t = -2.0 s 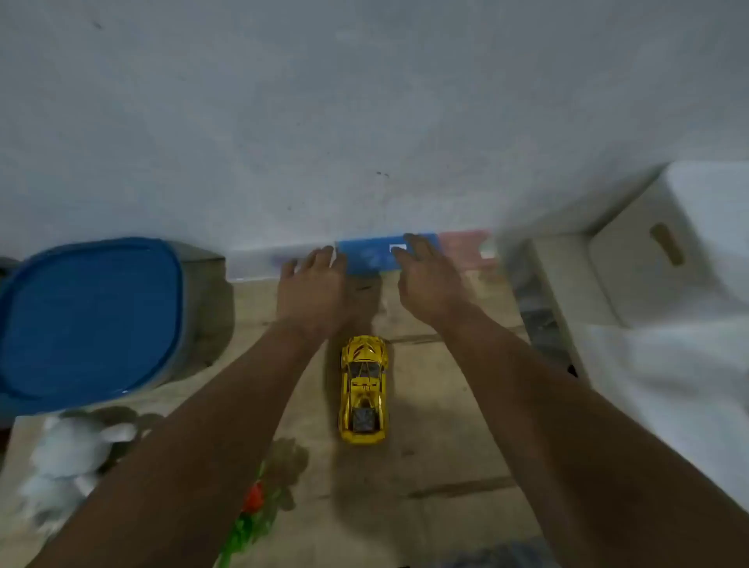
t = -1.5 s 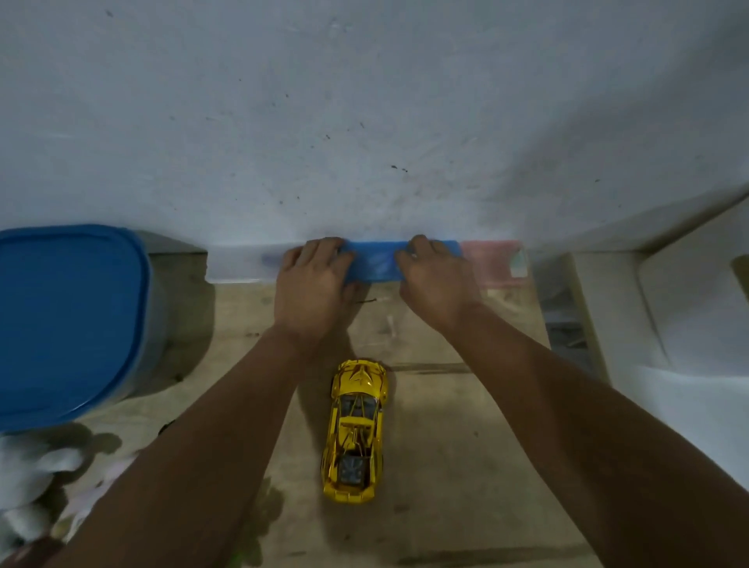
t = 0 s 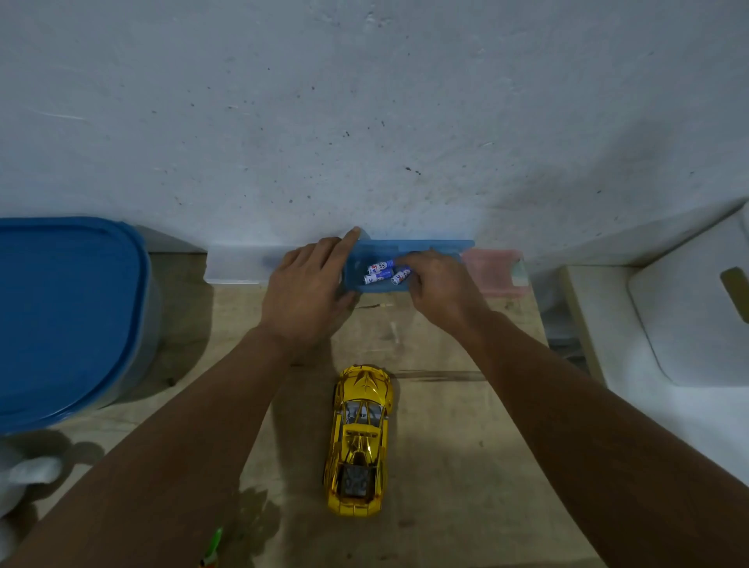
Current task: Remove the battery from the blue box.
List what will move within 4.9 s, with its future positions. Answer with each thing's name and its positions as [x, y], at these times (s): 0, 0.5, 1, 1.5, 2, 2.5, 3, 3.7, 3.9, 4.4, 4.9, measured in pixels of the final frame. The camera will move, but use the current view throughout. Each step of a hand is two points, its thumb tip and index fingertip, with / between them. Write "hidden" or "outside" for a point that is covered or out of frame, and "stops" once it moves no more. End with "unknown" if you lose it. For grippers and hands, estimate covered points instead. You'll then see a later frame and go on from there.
bunch of new blue-white batteries: [385, 273] [370, 275] [373, 283] [371, 275] [365, 276] [366, 271] [374, 286] [405, 325] [405, 325] [403, 324] [399, 326]
left hand: [356, 291]/[345, 230] [355, 286]/[344, 231] [356, 285]/[344, 231] [352, 288]/[346, 238] [355, 283]/[345, 233] [352, 285]/[342, 246] [351, 296]/[340, 246] [337, 292]/[338, 259] [337, 294]/[339, 260] [344, 298]/[342, 260] [333, 289]/[340, 259]
right hand: [415, 275]/[399, 259] [374, 290]/[375, 261] [366, 283]/[377, 280] [370, 278]/[378, 277] [359, 278]/[370, 267] [356, 274]/[363, 269] [363, 288]/[372, 278] [402, 324]/[411, 311] [403, 324]/[406, 306] [407, 329]/[408, 302] [407, 305]/[411, 276]

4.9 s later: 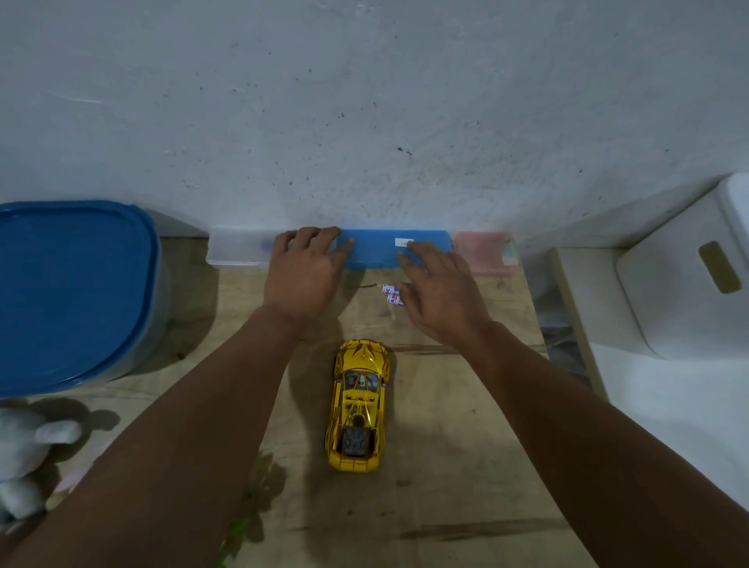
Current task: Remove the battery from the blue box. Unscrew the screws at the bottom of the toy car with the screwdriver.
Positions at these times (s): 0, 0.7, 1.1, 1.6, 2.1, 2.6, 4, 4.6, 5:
black-handled screwdriver: hidden hidden hidden hidden [262, 247] [266, 249] [265, 261] [419, 358] [417, 372]
left hand: [332, 269]/[339, 241] [265, 278]/[226, 225] [231, 276]/[211, 245] [240, 267]/[223, 249] [248, 265]/[222, 244] [241, 260]/[210, 234] [226, 268]/[202, 245] [370, 374]/[325, 344] [390, 406]/[342, 343]
right hand: [403, 282]/[407, 256] [307, 258]/[297, 237] [284, 271]/[272, 249] [276, 271]/[260, 238] [280, 244]/[274, 226] [285, 243]/[280, 235] [277, 262]/[280, 253] [423, 365]/[431, 368] [416, 381]/[427, 374]

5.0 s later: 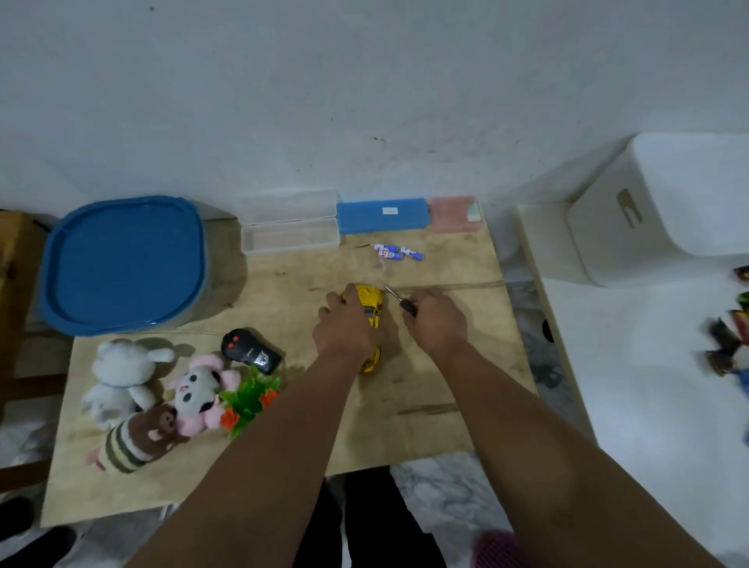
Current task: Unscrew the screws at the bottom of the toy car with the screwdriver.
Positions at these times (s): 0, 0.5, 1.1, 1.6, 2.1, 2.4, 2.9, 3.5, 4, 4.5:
black-handled screwdriver: [405, 303] [410, 305] [420, 319] [420, 319] [420, 319] [420, 319] [420, 319] [405, 309] [401, 190] [356, 178]
gold toy car: [367, 327] [343, 317] [289, 252] [301, 266] [327, 306] [343, 305] [363, 300] [324, 359] [295, 247] [252, 199]
black battery cover: hidden hidden hidden hidden hidden hidden [368, 298] [329, 357] [300, 246] [269, 199]
left hand: [386, 326]/[348, 286] [348, 302]/[320, 286] [279, 199]/[325, 214] [298, 219]/[336, 238] [328, 265]/[349, 260] [344, 261]/[363, 269] [355, 277]/[364, 261] [316, 346]/[319, 326] [282, 209]/[324, 214] [243, 161]/[295, 160]
right hand: [405, 309]/[414, 306] [411, 322]/[418, 304] [295, 235]/[291, 203] [315, 290]/[325, 222] [342, 324]/[350, 258] [365, 323]/[369, 263] [391, 276]/[391, 255] [416, 326]/[405, 305] [416, 195]/[395, 203] [362, 177]/[334, 169]

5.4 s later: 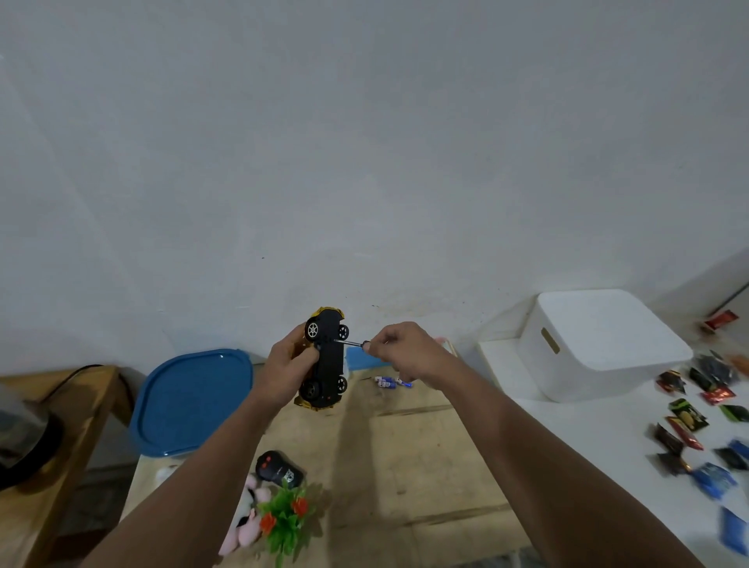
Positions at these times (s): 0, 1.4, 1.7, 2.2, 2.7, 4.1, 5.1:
black-handled screwdriver: [363, 344] [360, 347] [359, 349] [360, 353] [358, 352] [359, 335] [395, 421]
gold toy car: [323, 357] [325, 369] [323, 371] [324, 374] [324, 373] [320, 375] [343, 390]
black battery cover: [330, 358] [331, 370] [329, 370] [330, 374] [329, 372] [323, 373] [345, 384]
left hand: [317, 353]/[333, 327] [316, 361]/[333, 338] [315, 362]/[330, 340] [315, 367]/[331, 345] [314, 362]/[332, 345] [310, 360]/[331, 352] [334, 381]/[351, 370]
right hand: [365, 342]/[371, 354] [356, 349]/[382, 354] [358, 353]/[382, 360] [359, 356]/[382, 361] [359, 349]/[383, 356] [359, 334]/[372, 340] [395, 427]/[399, 419]

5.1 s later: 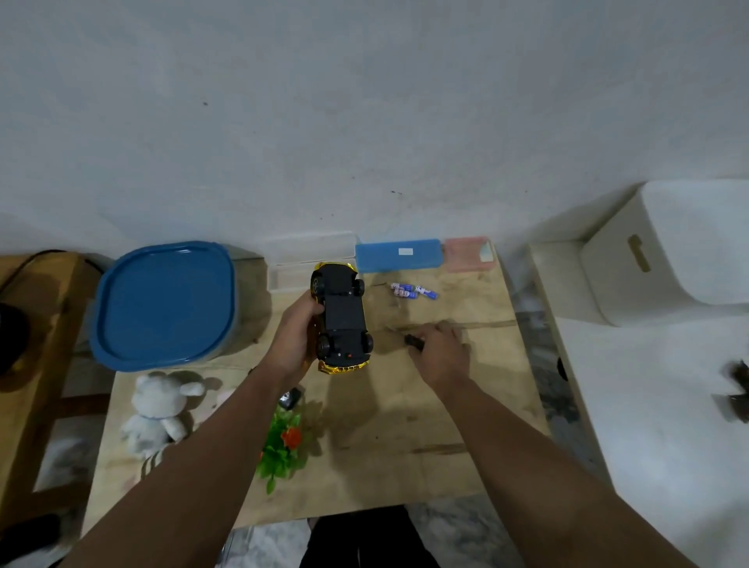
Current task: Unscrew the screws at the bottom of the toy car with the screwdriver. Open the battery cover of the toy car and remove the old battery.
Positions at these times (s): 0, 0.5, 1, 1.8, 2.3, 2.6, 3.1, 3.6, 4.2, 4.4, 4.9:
gold toy car: [341, 317] [340, 310] [336, 322] [313, 331] [311, 349] [315, 345] [303, 349] [259, 350] [258, 368] [257, 366] [270, 342]
black battery cover: [343, 314] [344, 305] [343, 311] [407, 309] [381, 370] stops
old blue-white battery: hidden hidden hidden [310, 315] [309, 337] [315, 333] [301, 334] [259, 333] [269, 348] [273, 344] [359, 363]
old blue-white battery: hidden hidden hidden [312, 325] [311, 346] [316, 342] [303, 345] [262, 347] [260, 368] [260, 366] [276, 336]
old blue-white battery: hidden hidden hidden [314, 336] [312, 356] [316, 352] [304, 357] [265, 359] [261, 379] [259, 378] [274, 347]
left hand: [329, 304]/[354, 292] [331, 286]/[360, 281] [329, 298]/[361, 295] [303, 316]/[331, 316] [297, 338]/[322, 337] [301, 332]/[326, 333] [281, 338]/[314, 341] [244, 324]/[286, 322] [244, 349]/[266, 321] [249, 349]/[272, 314] [252, 315]/[283, 321]
right hand: [411, 346]/[416, 336] [382, 267]/[371, 258] [357, 287]/[354, 287] [427, 298]/[425, 301] [395, 358]/[389, 365] [397, 352]/[390, 356] [380, 314]/[376, 308] [278, 334]/[279, 337] [274, 345]/[284, 351] [274, 345]/[287, 346] [345, 339]/[332, 324]

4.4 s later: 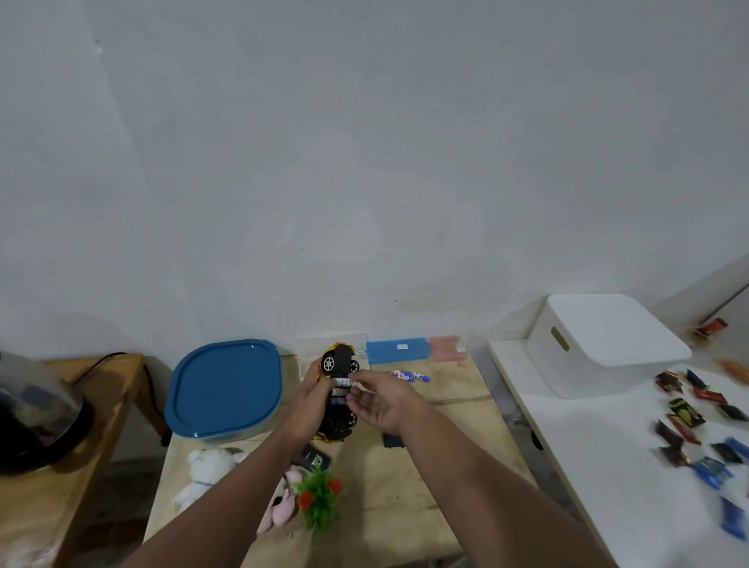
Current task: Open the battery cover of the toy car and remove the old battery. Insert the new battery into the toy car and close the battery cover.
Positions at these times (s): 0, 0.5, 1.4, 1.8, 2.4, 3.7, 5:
gold toy car: [337, 392] [336, 386] [371, 386] [380, 367] [383, 348] [374, 372] [364, 411]
old blue-white battery: [343, 382] [398, 391] [416, 363] [424, 352] hidden [443, 368] [443, 404]
old blue-white battery: [339, 392] [340, 381] [398, 359] [422, 349] hidden [438, 361] [438, 401]
old blue-white battery: [338, 401] [339, 389] [367, 374] [380, 368] [388, 353] [431, 355] [435, 397]
left hand: [337, 377]/[345, 360] [329, 364]/[342, 373] [373, 359]/[387, 364] [371, 348]/[390, 357] [380, 334]/[385, 329] [367, 355]/[367, 364] [365, 403]/[343, 395]
right hand: [346, 380]/[350, 385] [388, 377]/[380, 366] [378, 371]/[385, 363] [420, 338]/[411, 334] [402, 348]/[401, 358] [430, 350]/[425, 344] [417, 379]/[425, 389]

